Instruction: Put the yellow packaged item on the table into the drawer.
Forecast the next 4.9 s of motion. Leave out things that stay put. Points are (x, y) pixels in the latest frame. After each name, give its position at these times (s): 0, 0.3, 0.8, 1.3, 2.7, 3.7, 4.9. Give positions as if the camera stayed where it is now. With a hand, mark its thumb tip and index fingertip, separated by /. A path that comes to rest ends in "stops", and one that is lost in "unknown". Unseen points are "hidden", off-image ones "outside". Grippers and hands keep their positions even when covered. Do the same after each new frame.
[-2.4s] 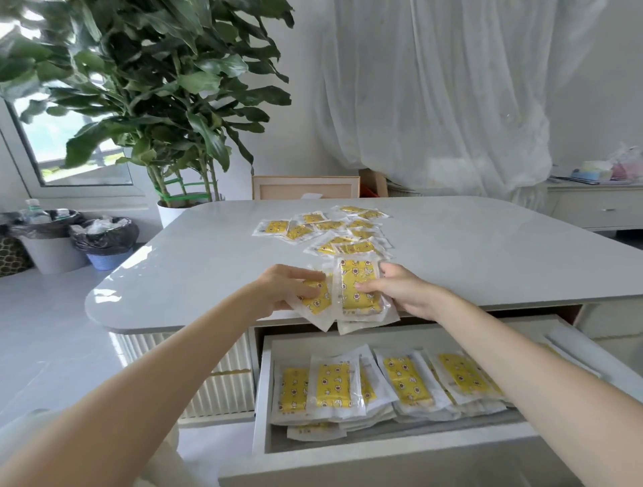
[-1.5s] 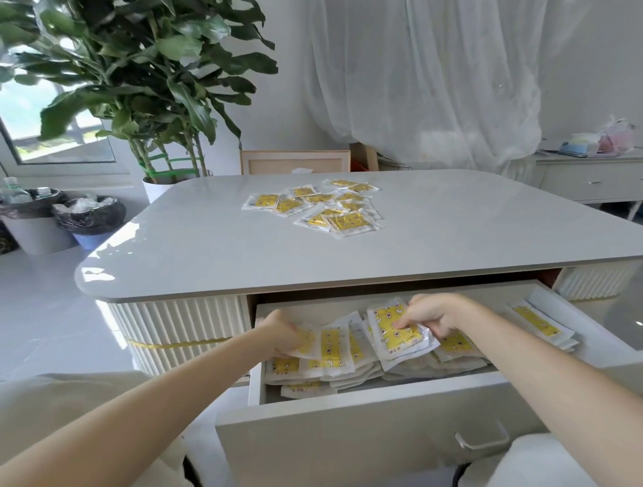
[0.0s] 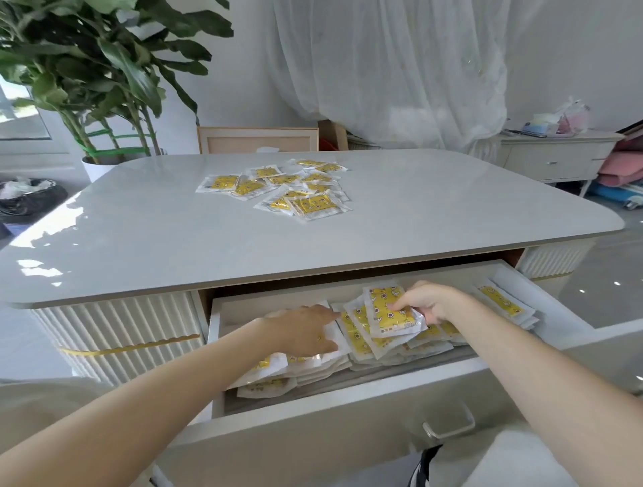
yellow packet in clear wrapper: (313, 346) (309, 352) (301, 346) (298, 336) stops
stack of yellow packets: (389, 309) (381, 310) (361, 311) (410, 306) (409, 318) stops
yellow packet in clear wrapper: (223, 183) (223, 183) (223, 183) (223, 183) (223, 183) (211, 180) (198, 213)
yellow packet in clear wrapper: (248, 188) (248, 188) (248, 188) (248, 188) (248, 188) (253, 186) (247, 221)
left hand: (338, 344)/(342, 309) (353, 346)/(345, 314) (314, 346)/(310, 312) (352, 359)/(360, 324) (328, 270)/(336, 252) (258, 170)/(255, 156) (250, 203)/(251, 199)
right hand: (388, 316)/(392, 313) (379, 314)/(384, 312) (360, 313)/(377, 297) (415, 301)/(429, 288) (378, 253)/(367, 244) (302, 163)/(310, 159) (289, 183)/(279, 185)

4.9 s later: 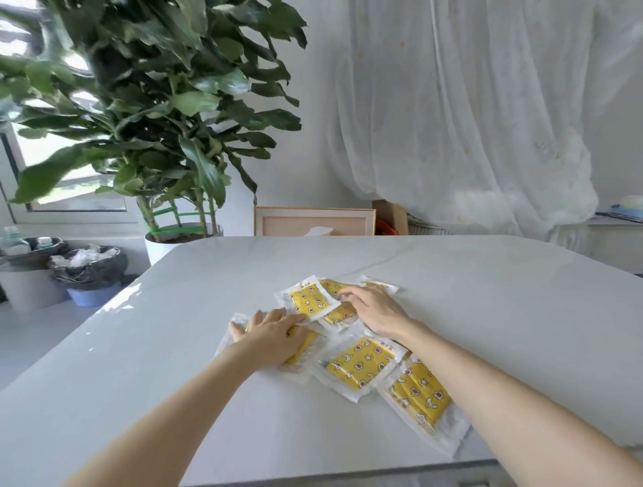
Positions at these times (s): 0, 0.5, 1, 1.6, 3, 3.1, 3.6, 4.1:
yellow packet in clear wrapper: (422, 392) (422, 392) (434, 387) (385, 337) (425, 320) (425, 326) (423, 358) outside
yellow packet in clear wrapper: (241, 336) (237, 393) (252, 429) (285, 416) (438, 374) (435, 380) (433, 416) outside
yellow packet in clear wrapper: (299, 346) (291, 382) (290, 382) hidden (286, 391) (293, 375) (286, 373) (321, 373)
left hand: (305, 323)/(306, 312) (287, 346)/(288, 329) (250, 420)/(237, 354) (274, 386)/(267, 374) (317, 371)/(283, 344) (318, 400)/(275, 348) (290, 415)/(275, 389) (297, 401)/(295, 368)
right hand: (353, 293)/(339, 292) (368, 354)/(380, 312) (413, 431)/(440, 347) (378, 382)/(394, 356) (421, 330)/(420, 322) (421, 335)/(420, 328) (428, 364)/(415, 348) outside

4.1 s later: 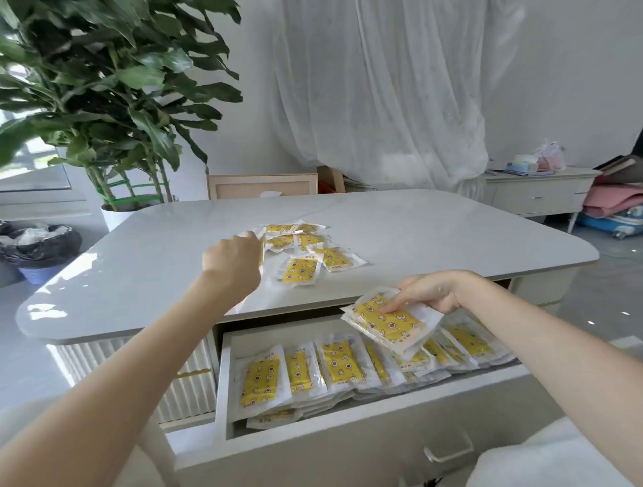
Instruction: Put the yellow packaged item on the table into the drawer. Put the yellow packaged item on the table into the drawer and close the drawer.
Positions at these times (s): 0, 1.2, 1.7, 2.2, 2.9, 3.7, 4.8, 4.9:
yellow packet in clear wrapper: (390, 319) (446, 340) (443, 341) (378, 351) stops
yellow packet in clear wrapper: (261, 251) (382, 355) (381, 355) (384, 354) (343, 359) stops
yellow packet in clear wrapper: (299, 269) (299, 269) (299, 269) (299, 269) (304, 276) (320, 278) (341, 245) (368, 245)
yellow packet in clear wrapper: (247, 248) (247, 248) (247, 248) (247, 248) (247, 248) (265, 268) (309, 234) (350, 227)
left hand: (246, 258)/(244, 245) (376, 359)/(376, 318) (391, 380)/(394, 347) (389, 357)/(383, 338) (259, 264)/(261, 255) (254, 256)/(265, 250) (291, 231)/(292, 225) (301, 248)/(306, 240)
right hand: (382, 315)/(377, 319) (436, 336)/(431, 314) (452, 340)/(438, 324) (427, 331)/(409, 321) (302, 276)/(296, 264) (304, 286)/(317, 253) (335, 236)/(346, 235) (361, 234)/(378, 231)

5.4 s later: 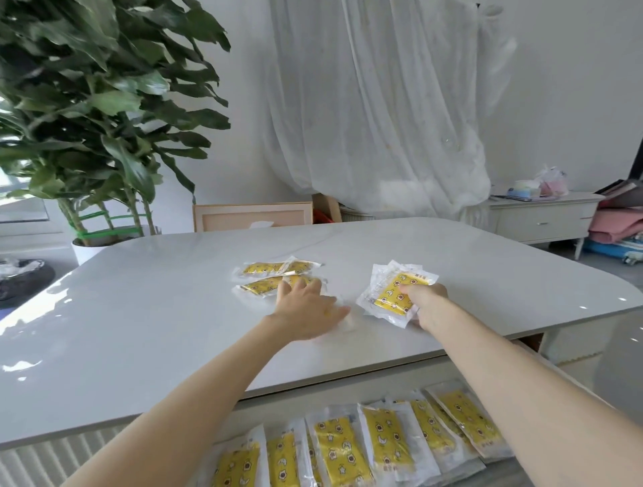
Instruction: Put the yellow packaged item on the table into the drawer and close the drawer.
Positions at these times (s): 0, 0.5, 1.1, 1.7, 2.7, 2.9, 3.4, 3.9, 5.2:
yellow packet in clear wrapper: (400, 293) (388, 306) (350, 305) (334, 304) (313, 311) (342, 337) (430, 455) (455, 410) (453, 414)
yellow packet in clear wrapper: (384, 281) (367, 289) (331, 281) (314, 278) hidden hidden hidden hidden hidden
yellow packet in clear wrapper: (334, 316) (308, 349) (283, 359) (251, 334) (253, 310) (277, 346) (316, 474) (354, 446) (358, 438)
left hand: (342, 306)/(336, 308) (281, 342)/(337, 323) (264, 378)/(303, 325) (263, 350)/(266, 309) (266, 304)/(252, 293) (288, 333)/(283, 332) (314, 461)/(316, 447) (343, 448)/(327, 421) outside/(383, 421)
right hand: (396, 290)/(404, 288) (381, 307)/(384, 302) (342, 300)/(348, 289) (329, 297)/(337, 283) (308, 313)/(313, 296) (339, 341)/(330, 326) (425, 447)/(415, 453) (454, 410)/(463, 391) (484, 409)/(447, 374)

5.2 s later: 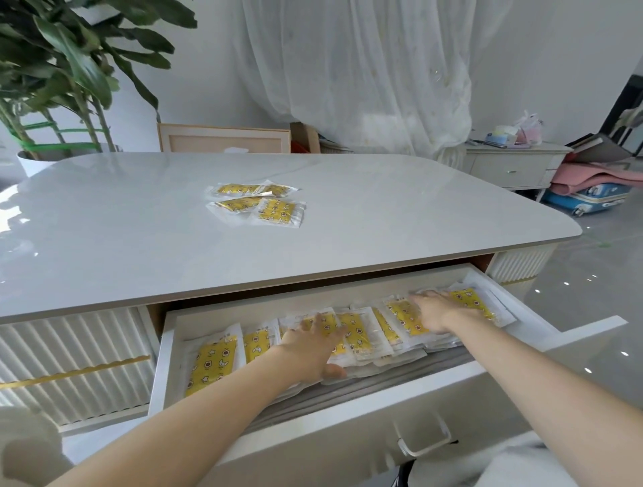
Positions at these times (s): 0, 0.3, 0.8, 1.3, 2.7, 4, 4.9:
yellow packet in clear wrapper: (408, 316) (420, 328) (420, 328) hidden hidden hidden hidden
yellow packet in clear wrapper: (277, 211) (277, 211) (277, 211) (272, 207) (300, 244) (345, 342) (384, 325)
yellow packet in clear wrapper: (239, 204) (239, 204) (239, 204) (242, 202) (232, 235) (231, 365) (220, 356)
left hand: (344, 370)/(348, 321) (339, 350)/(335, 314) (242, 230)/(254, 226) (240, 209)/(235, 191) (242, 245)/(229, 208) (237, 385)/(244, 344) (311, 347)/(321, 317)
right hand: (434, 313)/(407, 288) (382, 316)/(368, 308) (320, 246)/(305, 243) (274, 220)/(271, 206) (279, 250)/(301, 211) (338, 331)/(337, 329) (391, 304)/(405, 281)

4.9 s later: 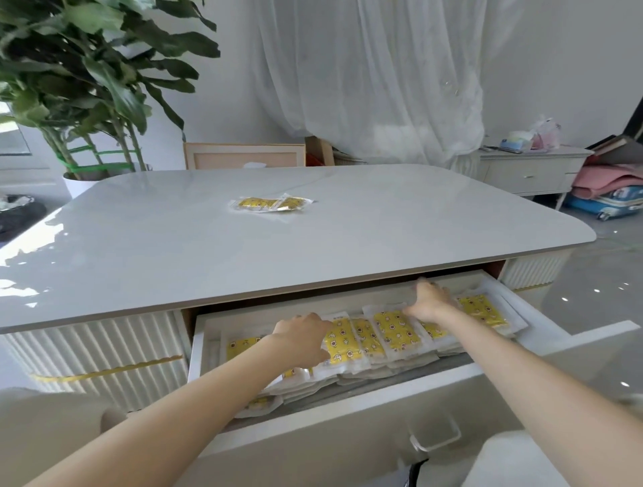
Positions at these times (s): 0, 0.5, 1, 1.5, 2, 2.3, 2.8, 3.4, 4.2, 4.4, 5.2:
yellow packet in clear wrapper: (257, 203) (257, 203) (257, 203) (257, 203) (260, 201) (260, 209) (251, 232) (253, 256) (292, 293) (319, 323) (366, 333)
yellow packet in clear wrapper: (291, 203) (291, 203) (291, 203) (291, 203) (292, 199) (286, 201) (296, 231) (311, 249) (367, 279) (404, 318) (442, 315)
left hand: (328, 348)/(336, 321) (336, 373)/(345, 329) (314, 301)/(323, 289) (252, 236)/(248, 214) (261, 209)/(255, 195) (258, 209)/(256, 201) (251, 238)/(238, 235) (265, 259)/(236, 228) (302, 291)/(279, 268) (321, 319)/(314, 296) (367, 332)/(344, 300)
right hand: (403, 309)/(417, 288) (410, 343)/(373, 320) (360, 280)/(349, 273) (295, 239)/(300, 213) (282, 208)/(280, 200) (293, 216)/(291, 229) (309, 227)/(335, 247) (294, 253)/(331, 233) (358, 289)/(373, 281) (402, 314)/(403, 312) (451, 312)/(458, 291)

